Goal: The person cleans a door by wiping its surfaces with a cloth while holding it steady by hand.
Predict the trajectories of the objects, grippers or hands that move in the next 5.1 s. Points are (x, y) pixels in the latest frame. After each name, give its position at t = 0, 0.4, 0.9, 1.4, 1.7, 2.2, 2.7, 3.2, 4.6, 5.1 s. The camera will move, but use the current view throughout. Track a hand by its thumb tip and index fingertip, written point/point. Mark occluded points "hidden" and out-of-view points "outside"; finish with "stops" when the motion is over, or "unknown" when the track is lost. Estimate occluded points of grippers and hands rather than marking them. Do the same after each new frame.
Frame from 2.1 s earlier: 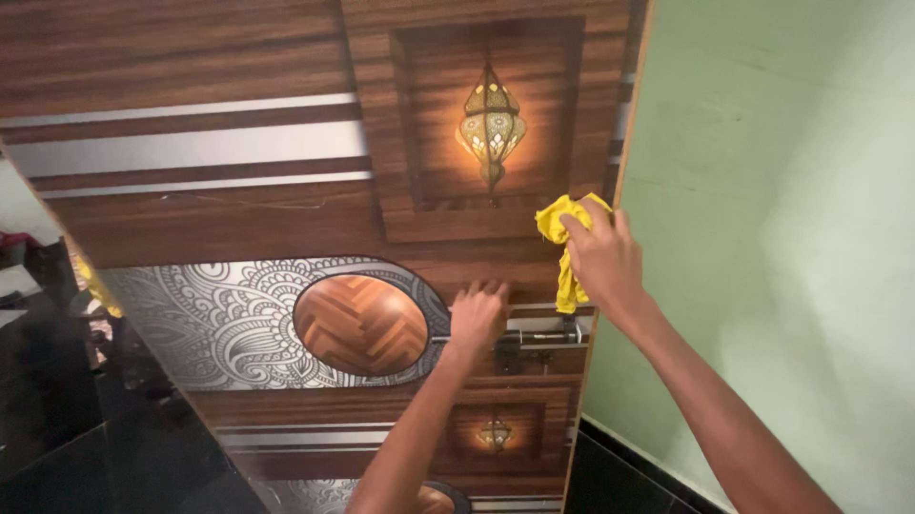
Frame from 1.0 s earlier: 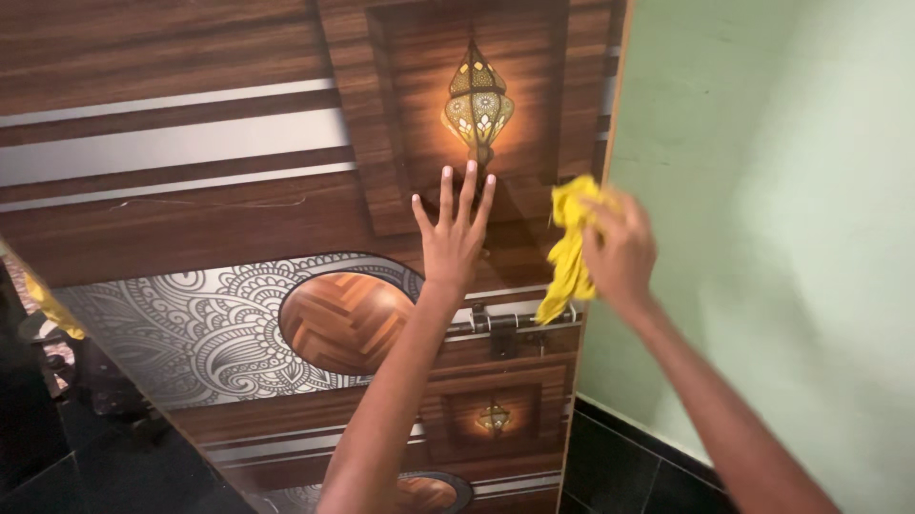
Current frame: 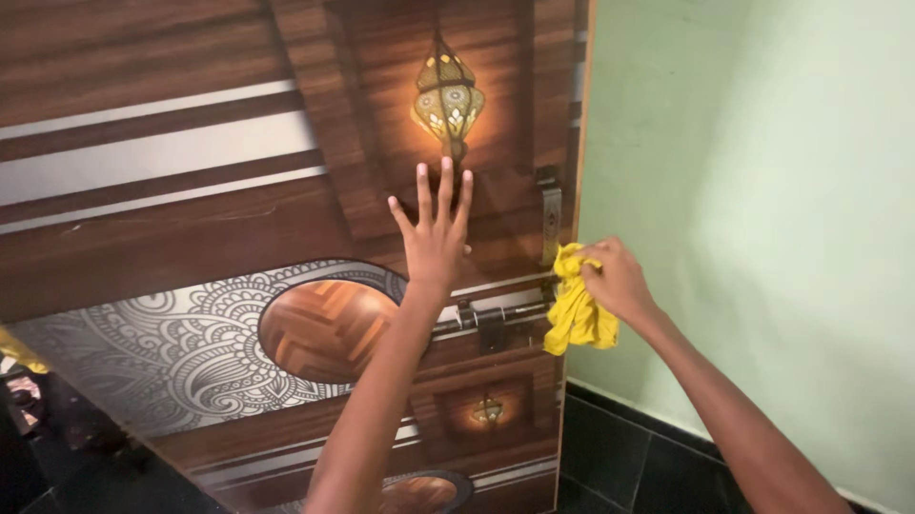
yellow cleaning cloth: (578, 303) (564, 228) (555, 231) (561, 237) (584, 265) (566, 237) (563, 236) (563, 237) (538, 129) (430, 132)
left hand: (465, 248)/(468, 172) (464, 245)/(469, 172) (459, 238)/(467, 174) (464, 246)/(470, 174) (463, 247)/(469, 173) (463, 244)/(467, 174) (462, 245)/(468, 175) (465, 250)/(470, 174) (455, 257)/(462, 180) (387, 225)/(369, 156)
right hand: (588, 271)/(577, 259) (565, 185)/(576, 171) (555, 196)/(543, 178) (559, 200)/(550, 184) (586, 224)/(577, 208) (555, 193)/(546, 176) (554, 193)/(544, 176) (553, 195)/(546, 178) (559, 149)/(543, 97) (455, 146)/(427, 109)

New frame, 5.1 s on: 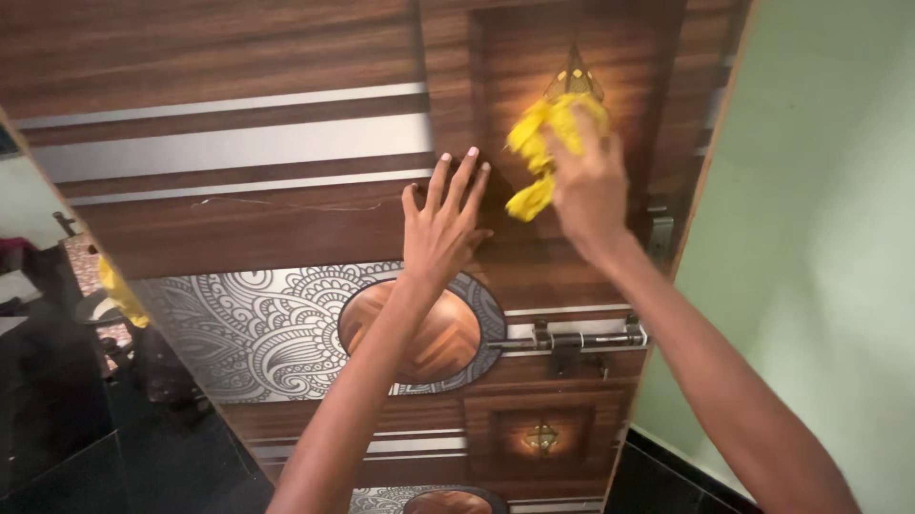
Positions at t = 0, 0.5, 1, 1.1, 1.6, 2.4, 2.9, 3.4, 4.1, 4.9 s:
yellow cleaning cloth: (550, 146) (617, 161) (697, 119) (676, 101) (483, 138) (677, 148) (595, 100) (433, 154) (692, 153) (430, 101)
left hand: (487, 234)/(485, 164) (468, 243)/(465, 175) (455, 249)/(465, 178) (456, 251)/(466, 179) (457, 253)/(465, 181) (459, 256)/(443, 163) (453, 255)/(439, 161) (440, 253)/(409, 168) (364, 231)/(329, 138) (363, 231)/(329, 139)
right hand: (573, 162)/(552, 122) (639, 186)/(622, 149) (690, 133)/(745, 85) (642, 114)/(733, 67) (510, 164)/(477, 133) (649, 168)/(700, 129) (573, 135)/(618, 74) (452, 192)/(426, 155) (677, 174)/(708, 140) (439, 135)/(415, 98)

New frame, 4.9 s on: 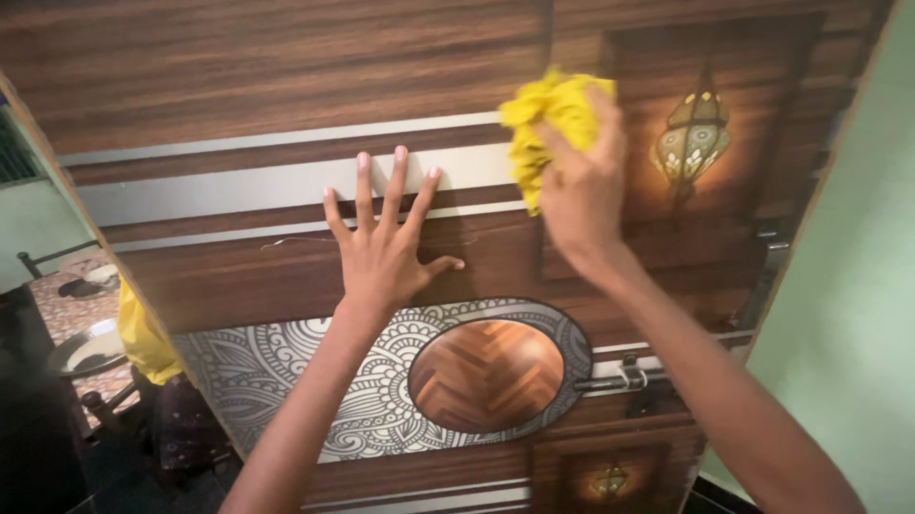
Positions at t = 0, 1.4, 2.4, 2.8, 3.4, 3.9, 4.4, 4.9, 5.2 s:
yellow cleaning cloth: (553, 126) (588, 213) (432, 250) (639, 218) (649, 221) (614, 222) (476, 217) (317, 205) (239, 225)
left hand: (460, 270)/(437, 170) (444, 283)/(432, 174) (321, 299)/(278, 190) (298, 304)/(239, 193) (296, 299)/(227, 195) (290, 288)/(227, 197) (254, 287)/(181, 197) (239, 291)/(157, 194) (235, 292)/(153, 195)
right hand: (558, 162)/(539, 123) (547, 265)/(607, 189) (442, 283)/(424, 266) (621, 245)/(634, 220) (637, 249)/(652, 224) (603, 252)/(619, 221) (463, 238)/(471, 218) (306, 233)/(303, 209) (240, 262)/(225, 233)

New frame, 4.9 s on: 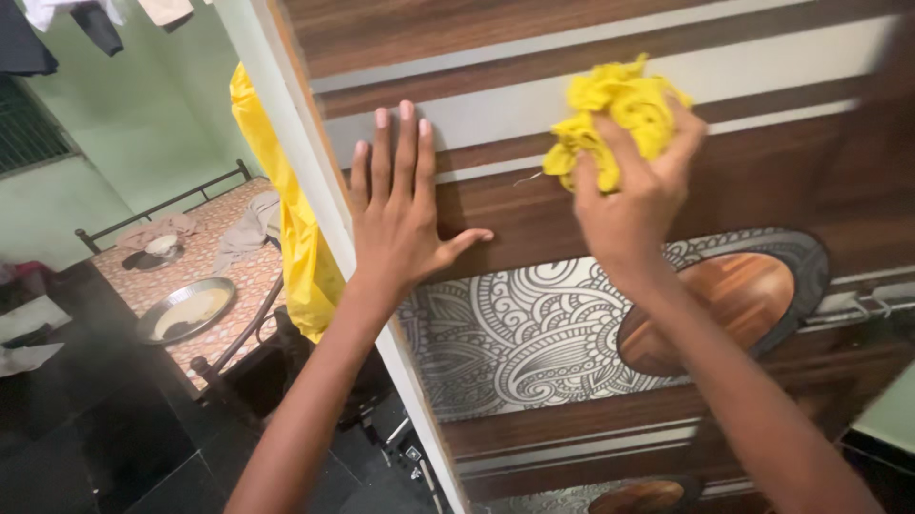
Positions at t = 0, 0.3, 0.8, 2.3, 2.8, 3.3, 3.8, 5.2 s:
yellow cleaning cloth: (615, 123) (520, 155) (715, 130) (694, 86) (495, 170) (636, 95) (511, 215) (570, 141)
left hand: (495, 236)/(419, 124) (491, 236)/(419, 125) (493, 237)/(421, 128) (491, 242)/(419, 136) (488, 236)/(419, 139) (490, 237)/(414, 140) (479, 237)/(414, 142) (409, 276)/(356, 172)
right hand: (588, 160)/(597, 128) (513, 199)/(507, 165) (692, 169)/(697, 141) (666, 138)/(663, 111) (493, 196)/(492, 179) (608, 132)/(614, 117) (514, 237)/(504, 225) (602, 195)/(556, 137)

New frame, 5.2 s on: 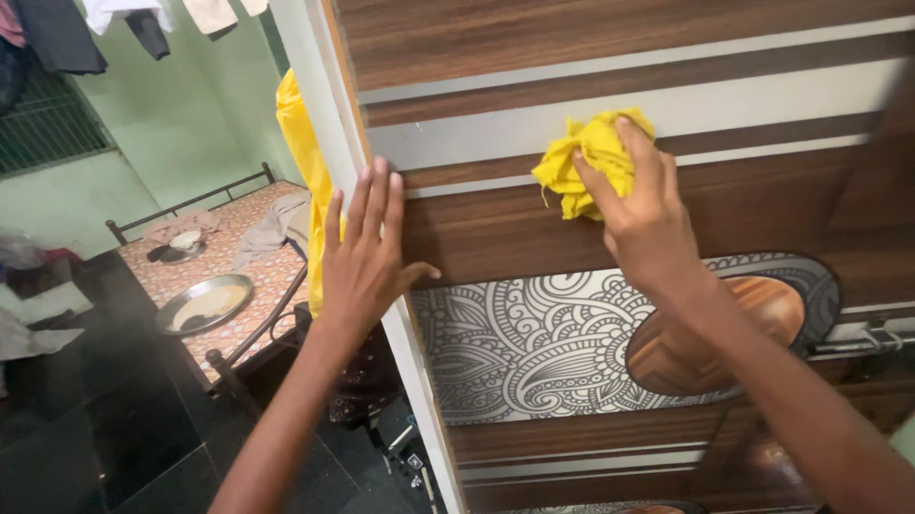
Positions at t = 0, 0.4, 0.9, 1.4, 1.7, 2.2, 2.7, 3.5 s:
yellow cleaning cloth: (592, 161) (498, 75) (382, 146) (407, 231) (426, 284) (442, 343) (428, 332) (408, 67)
left hand: (432, 279)/(392, 178) (384, 265)/(341, 152) (390, 262)/(365, 184) (392, 289)/(370, 190) (379, 279)/(368, 197) (395, 303)/(376, 199) (394, 305)/(374, 203) (401, 310)/(360, 201)
right hand: (620, 213)/(580, 156) (520, 127)/(484, 85) (388, 174)/(363, 152) (414, 264)/(409, 247) (434, 314)/(424, 291) (458, 365)/(439, 355) (442, 366)/(435, 352) (421, 121)/(392, 77)

